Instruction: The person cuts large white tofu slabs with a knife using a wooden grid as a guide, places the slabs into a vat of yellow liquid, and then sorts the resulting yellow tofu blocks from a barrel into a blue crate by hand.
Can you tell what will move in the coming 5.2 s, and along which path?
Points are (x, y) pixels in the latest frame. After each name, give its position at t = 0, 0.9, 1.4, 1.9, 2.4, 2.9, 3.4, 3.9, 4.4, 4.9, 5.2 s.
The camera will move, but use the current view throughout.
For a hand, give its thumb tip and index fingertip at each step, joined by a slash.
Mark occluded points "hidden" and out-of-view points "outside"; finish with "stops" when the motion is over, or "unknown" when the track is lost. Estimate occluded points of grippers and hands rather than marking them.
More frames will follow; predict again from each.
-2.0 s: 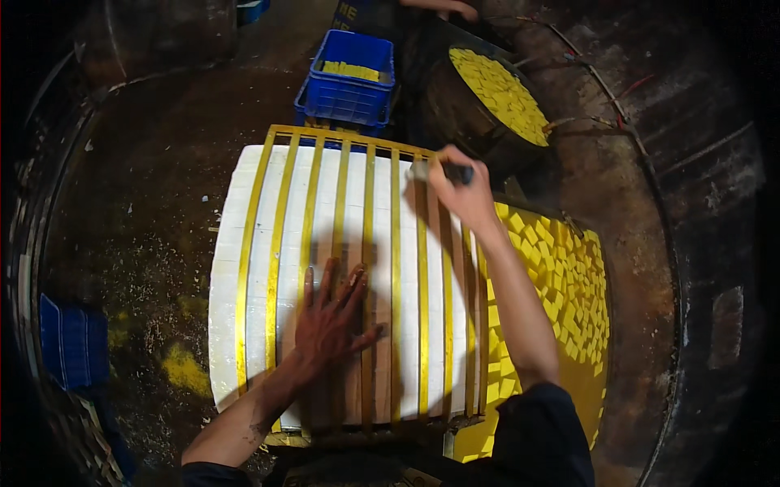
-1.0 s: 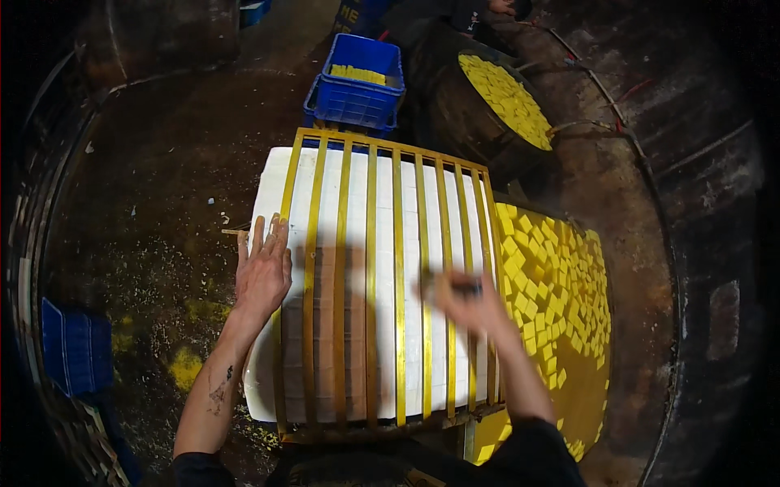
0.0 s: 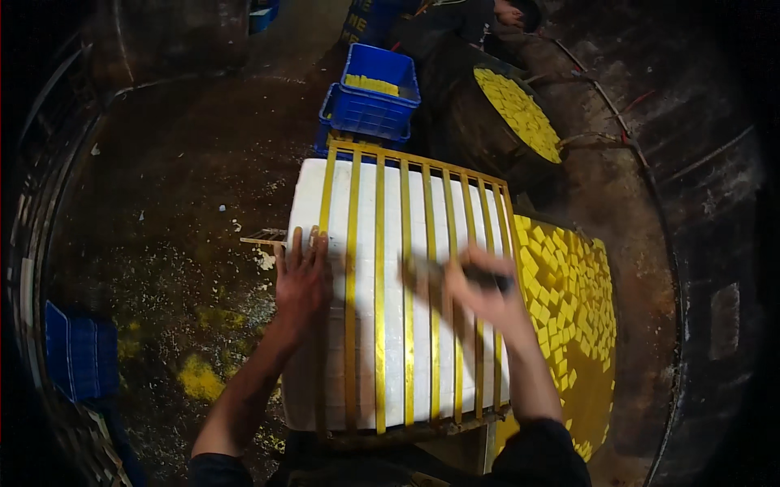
black-handled knife: (461, 275) (426, 163) (393, 210) (389, 431) (356, 135) (337, 456) (356, 474) hidden hidden hidden hidden
yellow slatted wooden cutting grid: (417, 286) (423, 288) (389, 285) (409, 293) (391, 295) (381, 343) (411, 347) (424, 325) (443, 311) outside (337, 468)
left hand: (325, 266)/(321, 236) (356, 268)/(352, 238) (336, 267)/(329, 236) (347, 265)/(343, 233) (348, 274)/(343, 242) (289, 378)/(257, 328) (352, 368)/(354, 324) (382, 221)/(390, 194) (414, 176)/(416, 177) outside (274, 466)/(299, 460)
right hand: (447, 275)/(453, 280) (415, 162)/(423, 163) (366, 213)/(377, 216) (369, 434)/(370, 427) (341, 141)/(353, 139) (321, 454)/(331, 451) (347, 461)/(351, 457) (330, 448)/(346, 443) (360, 486)/(362, 473) (352, 483)/(358, 481) (338, 464)/(345, 463)

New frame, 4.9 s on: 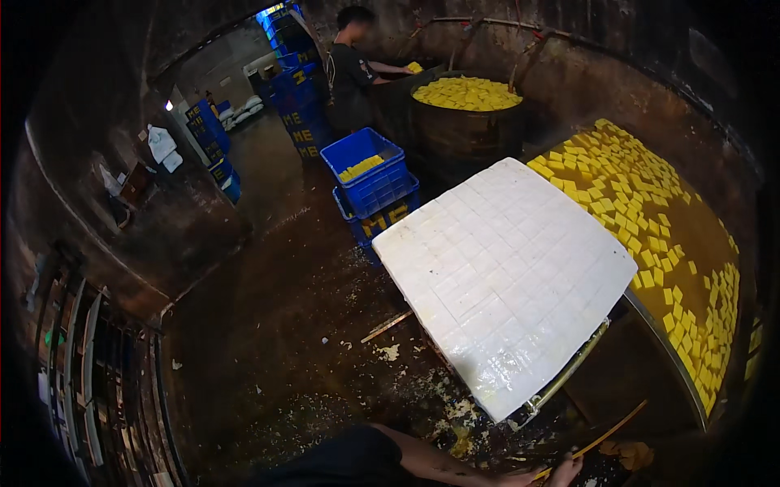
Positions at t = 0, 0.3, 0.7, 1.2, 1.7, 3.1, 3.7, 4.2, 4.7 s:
yellow slatted wooden cutting grid: (594, 443) (550, 451) (469, 433) stops
white tofu slab: (506, 278) (506, 278) (506, 278) (505, 264) (506, 285) (619, 270) (667, 260) (656, 200) hidden
yellow-stained wooden board: hidden hidden hidden hidden (497, 406) (600, 287) (666, 256) (651, 211) (639, 179)
small loose tofu cube: hidden hidden hidden hidden (520, 369) (668, 301) (701, 232) hidden hidden
left hand: outside/(552, 468) (497, 470)/(513, 453) (385, 349)/(396, 345) (376, 254)/(383, 252) (378, 242)/(395, 245) (544, 194)/(549, 214) (455, 241)/(450, 223) (462, 238)/(462, 225) (460, 244)/(456, 231)
right hand: (569, 448)/(573, 444) (549, 447)/(554, 443) (541, 448)/(552, 440) (508, 418)/(520, 418) (511, 422)/(514, 411) (657, 351)/(663, 343) (713, 240)/(713, 243) (649, 194)/(667, 186) (633, 159)/(637, 141)

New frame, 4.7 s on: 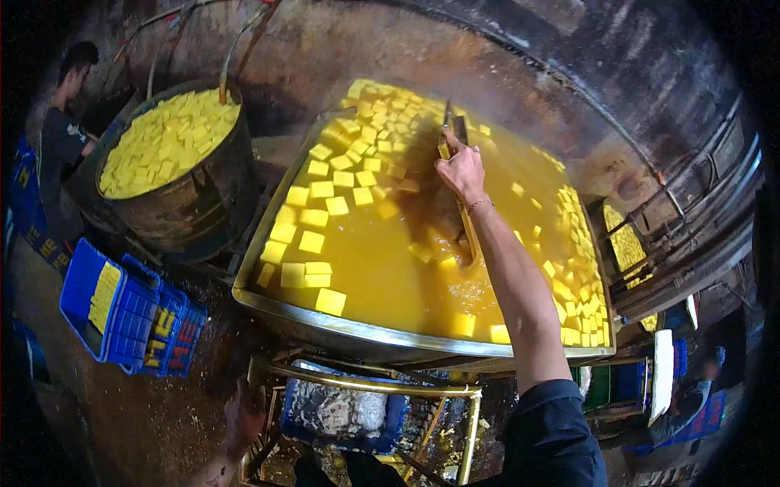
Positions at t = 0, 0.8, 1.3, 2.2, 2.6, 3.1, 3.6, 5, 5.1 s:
yellow-stained wooden board: (461, 189) outside outside outside outside outside outside hidden hidden
small loose tofu cube: hidden (529, 469) (486, 467) (517, 375) hidden hidden hidden hidden hidden
left hand: (261, 392)/(244, 376) (390, 454)/(428, 434) outside outside outside outside outside unknown
right hand: (447, 161)/(449, 129) outside outside (533, 406)/(525, 379) (505, 459)/(504, 454) outside outside unknown

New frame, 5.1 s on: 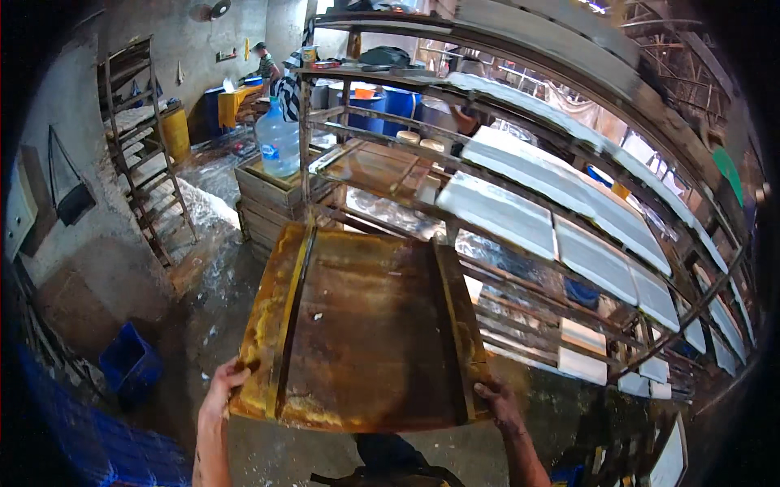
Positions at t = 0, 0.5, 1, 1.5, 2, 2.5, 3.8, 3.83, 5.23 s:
yellow-stained wooden board: (362, 329) (342, 180) (337, 146) stops
white tofu slab with grid imprint: hidden hidden hidden hidden (142, 167) (142, 167) (172, 161) (171, 160) (206, 143)
left hand: (249, 371)/(255, 355) (284, 205)/(284, 200) (270, 189)/(272, 190) (163, 233)/(161, 239) (184, 179)/(182, 185) (160, 164)/(155, 174) (169, 173)/(165, 176) (170, 170)/(166, 172) (241, 124)/(242, 133)
right hand: (477, 387)/(475, 380) (419, 239)/(422, 242) (339, 257)/(343, 264) (234, 143)/(235, 143) (208, 134)/(208, 134) (205, 128)/(205, 129) (148, 164)/(147, 169) (150, 162)/(149, 167) (162, 157)/(167, 158)

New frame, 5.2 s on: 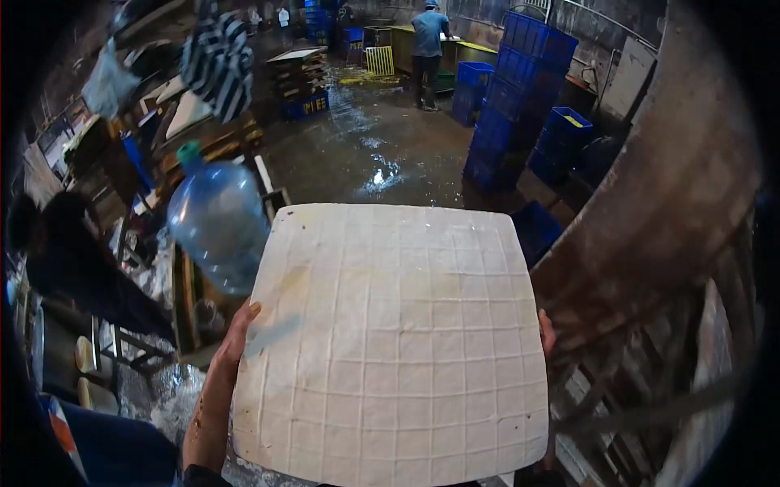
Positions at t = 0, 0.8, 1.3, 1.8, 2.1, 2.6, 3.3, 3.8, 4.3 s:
white tofu slab with grid imprint: (392, 341) (378, 88) (361, 57) (356, 40) (352, 34) (348, 29) (352, 26) (365, 28) (373, 29)
left hand: (258, 309)/(273, 302) (308, 81)/(310, 83) (321, 43)/(324, 46) (324, 30)/(328, 34) (320, 28)/(323, 32) (324, 21)/(327, 25) (335, 17)/(338, 21) (356, 22)/(358, 25) (369, 25)/(370, 28)
right hand: (538, 315)/(518, 315) (446, 69)/(436, 72) (408, 38)/(401, 41) (394, 31)/(391, 33) (382, 27)/(378, 28) (373, 23)/(370, 24) (372, 23)/(369, 24) (378, 27)/(378, 28) (384, 29)/(383, 30)

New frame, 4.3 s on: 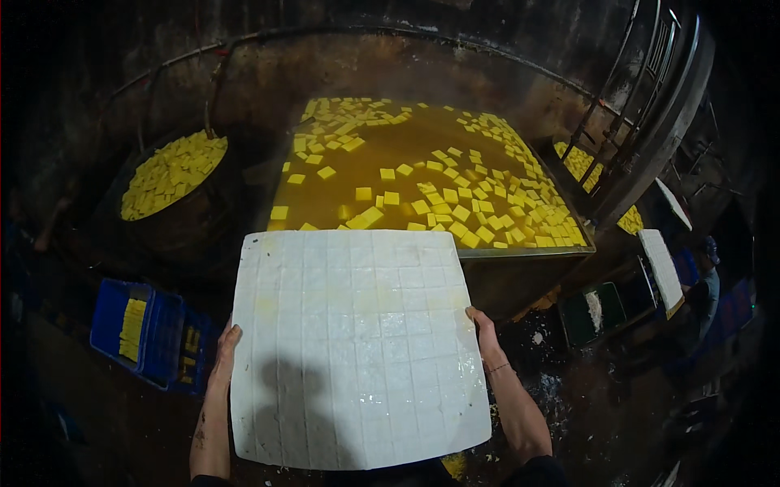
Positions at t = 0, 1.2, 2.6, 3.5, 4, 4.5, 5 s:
black-handled knife: hidden hidden (460, 312) (517, 294) (348, 448) (312, 444) (436, 432)
white tofu slab with grid imprint: (356, 346) (343, 351) (341, 333) (381, 333) (370, 343) (378, 345) (378, 345)
left hand: (234, 316)/(251, 311) (235, 433)/(225, 424) (226, 355)/(222, 350) (255, 380)/(230, 373) (279, 440)/(263, 429) (286, 430)/(268, 422) (374, 432)/(368, 431)
right hand: (471, 310)/(456, 314) (469, 433)/(462, 430) (457, 322)/(445, 332) (512, 306)/(506, 309) (355, 456)/(351, 443) (317, 447)/(319, 442) (441, 437)/(439, 433)

